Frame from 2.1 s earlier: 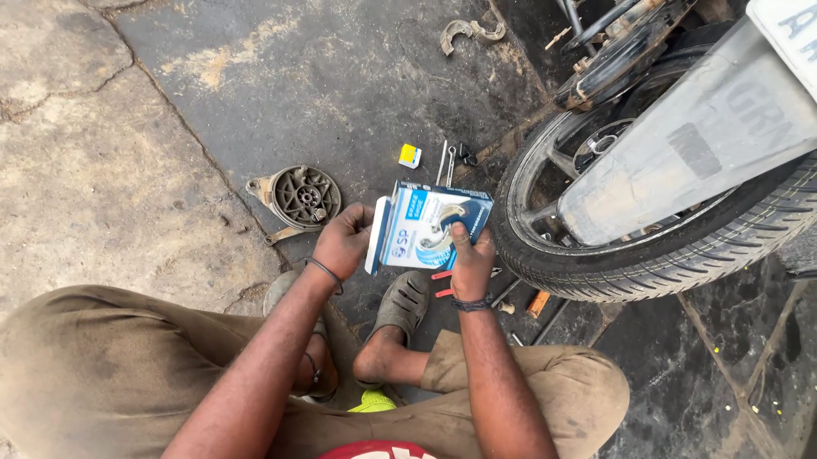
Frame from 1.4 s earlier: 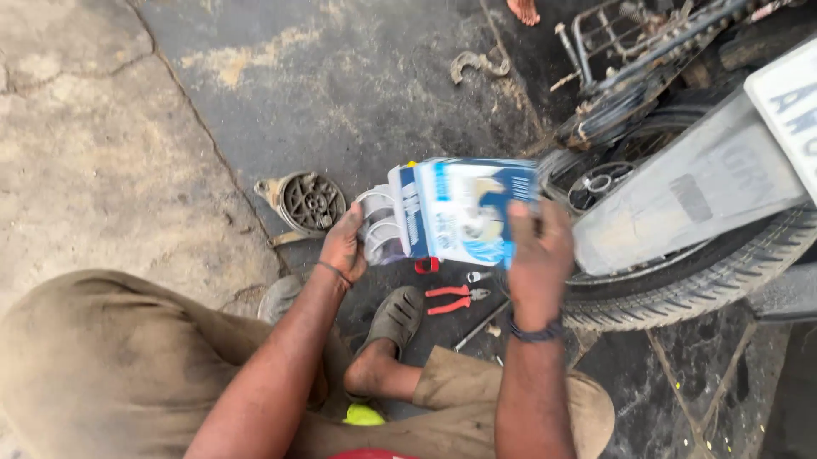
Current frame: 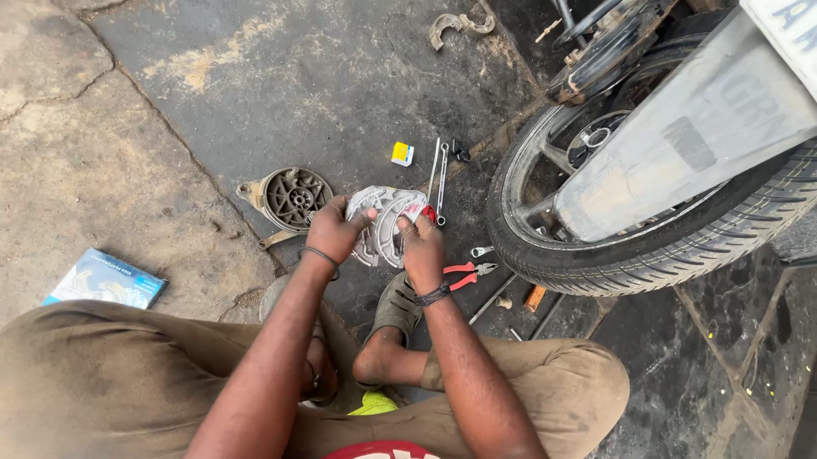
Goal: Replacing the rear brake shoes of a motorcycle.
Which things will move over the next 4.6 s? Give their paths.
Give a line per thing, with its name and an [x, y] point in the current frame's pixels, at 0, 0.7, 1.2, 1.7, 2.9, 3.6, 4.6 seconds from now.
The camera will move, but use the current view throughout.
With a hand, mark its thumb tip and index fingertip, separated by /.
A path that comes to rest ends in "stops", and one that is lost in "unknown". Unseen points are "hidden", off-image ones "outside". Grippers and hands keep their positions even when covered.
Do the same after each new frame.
clear plastic bag: [386, 223] [410, 226] [407, 247] [412, 237] [380, 265] [387, 225] [456, 215]
left hand: [375, 213]/[362, 202] [386, 225]/[377, 222] [394, 224]/[392, 216] [404, 227]/[406, 203] [361, 209]/[363, 217] [383, 220]/[374, 206] [379, 240]/[365, 222]
right hand: [401, 219]/[407, 223] [423, 209]/[431, 205] [419, 212]/[400, 220] [443, 205]/[422, 208] [409, 226]/[398, 226] [414, 222]/[411, 222] [454, 209]/[445, 211]

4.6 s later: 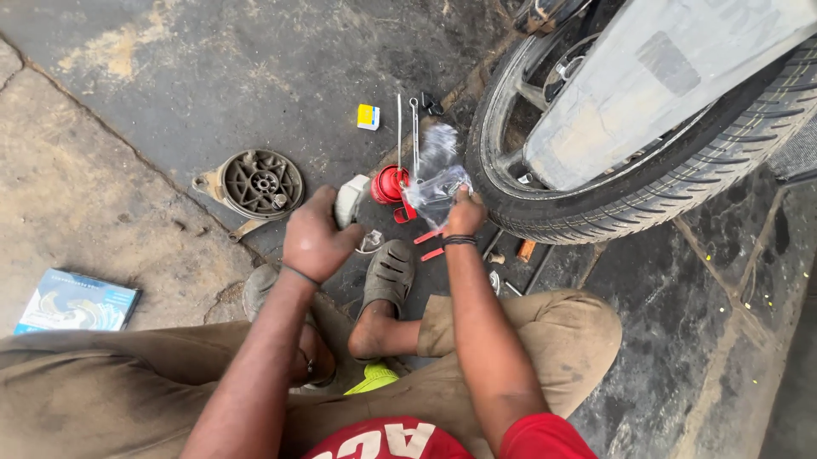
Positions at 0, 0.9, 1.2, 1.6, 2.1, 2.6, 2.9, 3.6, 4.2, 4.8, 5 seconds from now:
clear plastic bag: [435, 189] [301, 262] [301, 262] [219, 282] [90, 338] stops
silver curved brake shoe: [350, 210] [214, 176] [149, 144] [143, 141] [111, 171] [151, 175] [132, 170] [217, 202] [271, 243] [257, 255] [251, 247]
silver curved brake shoe: hidden [496, 305] [464, 301] [263, 339] [249, 298] [354, 238] [341, 257] stops
small coil spring: hidden hidden hidden hidden hidden hidden hidden [282, 200] [287, 200] [273, 213] [274, 215]
left hand: [355, 227]/[338, 210] [215, 188]/[204, 166] [161, 137]/[144, 126] [157, 146]/[122, 129] [124, 174]/[90, 160] [157, 181]/[134, 157] [137, 176]/[115, 144] [209, 179]/[214, 156] [263, 221]/[272, 198] [257, 219]/[268, 198] [268, 212]/[254, 199]
right hand: [438, 182]/[429, 185] [503, 304]/[507, 294] [463, 309]/[458, 286] [244, 319]/[243, 306] [256, 279]/[252, 274] [350, 227]/[358, 213] [213, 280]/[217, 261] [290, 207]/[296, 193] [299, 210]/[305, 193] [285, 216]/[287, 213] [283, 216]/[288, 209]

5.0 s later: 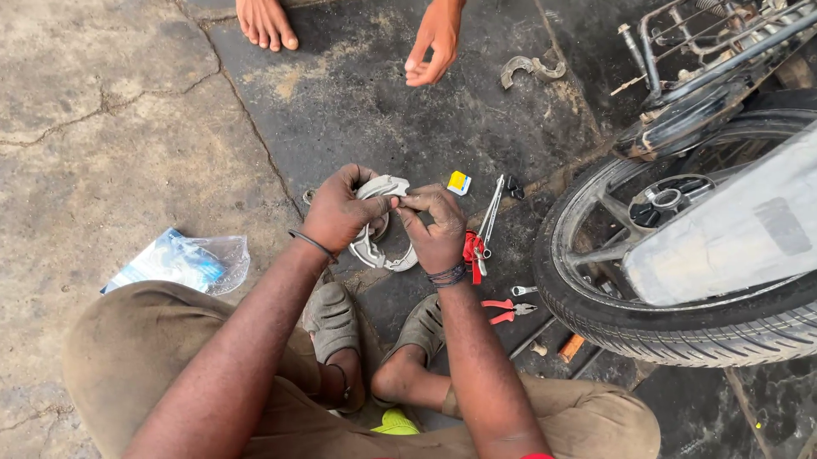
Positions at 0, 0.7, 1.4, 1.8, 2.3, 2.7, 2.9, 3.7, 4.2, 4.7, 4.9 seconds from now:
silver curved brake shoe: [366, 223] [356, 213] [354, 204] [367, 202] [374, 210] [382, 206] [381, 206] [386, 222] [396, 249] [429, 303] [440, 307]
silver curved brake shoe: [405, 261] [414, 244] [445, 218] [423, 207] [416, 233] [420, 226] [417, 226] [428, 234] [445, 266] [482, 318] [491, 321]
left hand: [391, 199]/[380, 186] [376, 185]/[372, 166] [374, 176]/[369, 156] [387, 190]/[377, 174] [397, 201]/[386, 174] [396, 200]/[390, 177] [397, 199]/[389, 176] [405, 210]/[398, 193] [419, 235]/[415, 217] [463, 317]/[457, 291] [471, 324]/[465, 296]
right hand: [398, 206]/[408, 201] [406, 251]/[414, 254] [427, 222]/[424, 207] [405, 227]/[418, 207] [424, 218]/[415, 207] [425, 217]/[413, 204] [422, 218]/[408, 206] [432, 227]/[425, 209] [455, 252]/[444, 214] [487, 325]/[479, 287] [485, 331]/[483, 296]

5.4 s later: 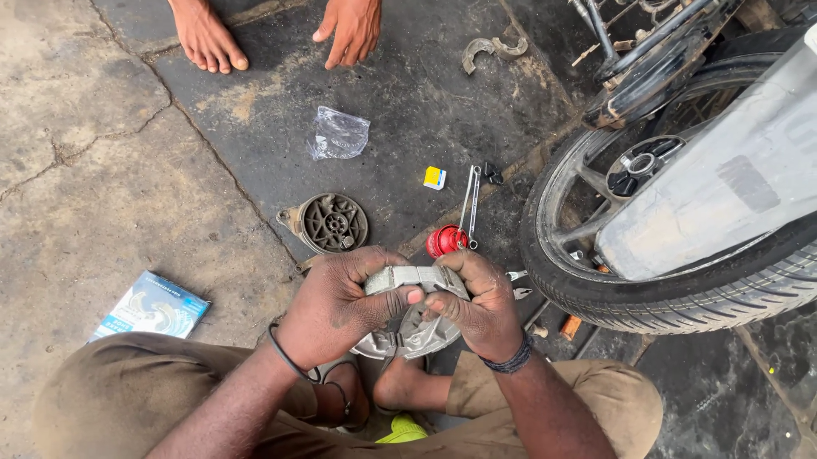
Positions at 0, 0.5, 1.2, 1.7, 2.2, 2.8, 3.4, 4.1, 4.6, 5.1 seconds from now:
silver curved brake shoe: [380, 300] [368, 282] [279, 224] [293, 226] [315, 256] [318, 278] [315, 266] [374, 267] [365, 298] [363, 300]
silver curved brake shoe: [442, 302] [433, 282] [355, 179] [370, 193] [412, 225] [425, 250] [412, 227] [424, 263] [432, 304] [429, 305]
small coil spring: hidden hidden [346, 228] [346, 216] [347, 202] [361, 223] [346, 211] [371, 283] [385, 324] [385, 325]
small coil spring: hidden hidden hidden hidden [373, 262] [373, 296] [375, 271] hidden hidden [415, 280]
left hand: [417, 299]/[413, 277] [408, 266]/[405, 258] [287, 170]/[293, 169] [289, 177]/[298, 176] [331, 184]/[345, 191] [346, 203]/[360, 211] [332, 199]/[344, 202] [396, 270]/[385, 228] [408, 265]/[409, 256] [406, 283]/[408, 258]
right hand: [433, 302]/[433, 275] [420, 272]/[418, 249] [369, 260]/[353, 239] [288, 297]/[283, 266] [374, 247]/[358, 217] [387, 299]/[374, 288] [384, 269]/[374, 259] [425, 268]/[424, 208] [424, 286]/[411, 245] [422, 291]/[414, 251]

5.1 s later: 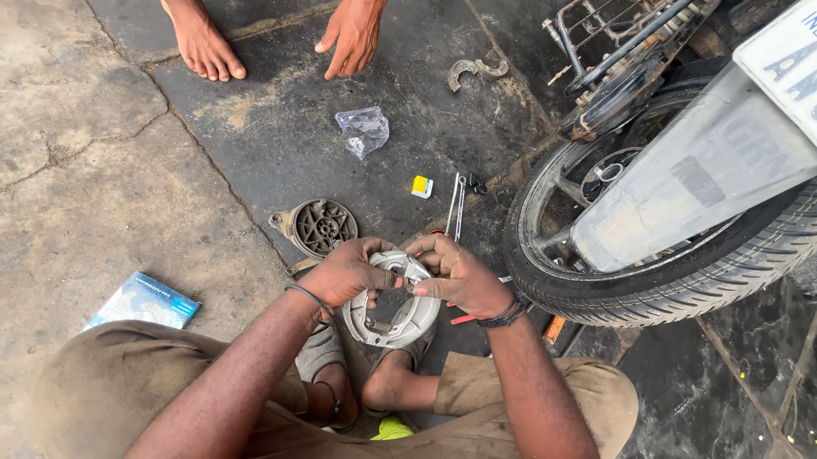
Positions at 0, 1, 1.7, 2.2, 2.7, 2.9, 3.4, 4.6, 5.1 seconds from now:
silver curved brake shoe: [357, 302] [363, 300] [368, 297] [365, 292] [369, 304] [366, 294] [373, 307] [379, 319] [361, 315]
silver curved brake shoe: [423, 306] [426, 296] [434, 300] [423, 303] [402, 276] [395, 271] [390, 278] [406, 267] [421, 307]
small coil spring: [408, 282] [414, 279] [418, 273] [408, 268] [405, 270] [407, 265] [399, 268] hidden hidden
left hand: [400, 285]/[402, 261] [405, 283]/[405, 258] [405, 272]/[408, 258] [391, 254]/[398, 252] [393, 247]/[405, 241] [389, 240]/[386, 244] [391, 239]/[389, 251] [400, 250]/[394, 258] [407, 280]/[412, 254]
right hand: [416, 291]/[407, 254] [425, 289]/[419, 255] [423, 282]/[416, 243] [408, 275]/[413, 256] [398, 276]/[408, 263] [399, 270]/[415, 261] [399, 275]/[406, 269] [406, 278]/[417, 245] [410, 287]/[412, 261]

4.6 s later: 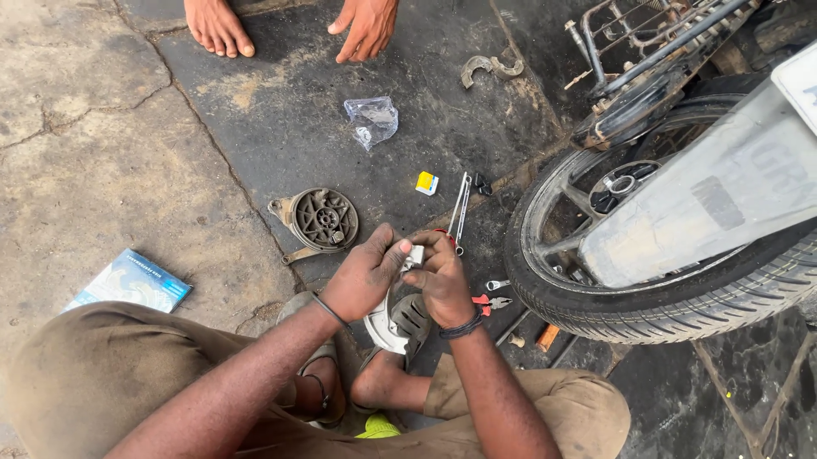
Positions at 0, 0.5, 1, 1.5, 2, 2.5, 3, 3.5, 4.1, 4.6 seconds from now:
silver curved brake shoe: [379, 312] [362, 308] [370, 320] [389, 257] [325, 214] [341, 231] [338, 228] [319, 232] [326, 245] [326, 244]
silver curved brake shoe: [408, 261] [422, 303] [439, 308] [430, 268] [390, 173] [394, 228] [389, 226] [347, 228] stops
small coil spring: hidden [384, 330] [392, 332] [386, 264] [381, 207] [361, 250] [364, 245] hidden hidden hidden
small coil spring: hidden hidden hidden hidden [333, 175] [369, 206] [363, 208] hidden hidden hidden
left hand: [405, 245]/[397, 252] [411, 276]/[417, 249] [426, 291]/[426, 254] [409, 268]/[404, 241] [328, 169]/[331, 164] [343, 198]/[354, 211] [333, 198]/[355, 203] [315, 212]/[320, 211] [316, 207]/[319, 212] [324, 210]/[320, 215]
right hand: [408, 273]/[420, 240] [413, 282]/[414, 255] [423, 294]/[427, 259] [413, 287]/[425, 252] [383, 229]/[373, 195] [386, 193]/[363, 194] [399, 207]/[366, 203] [335, 221]/[333, 209] stops

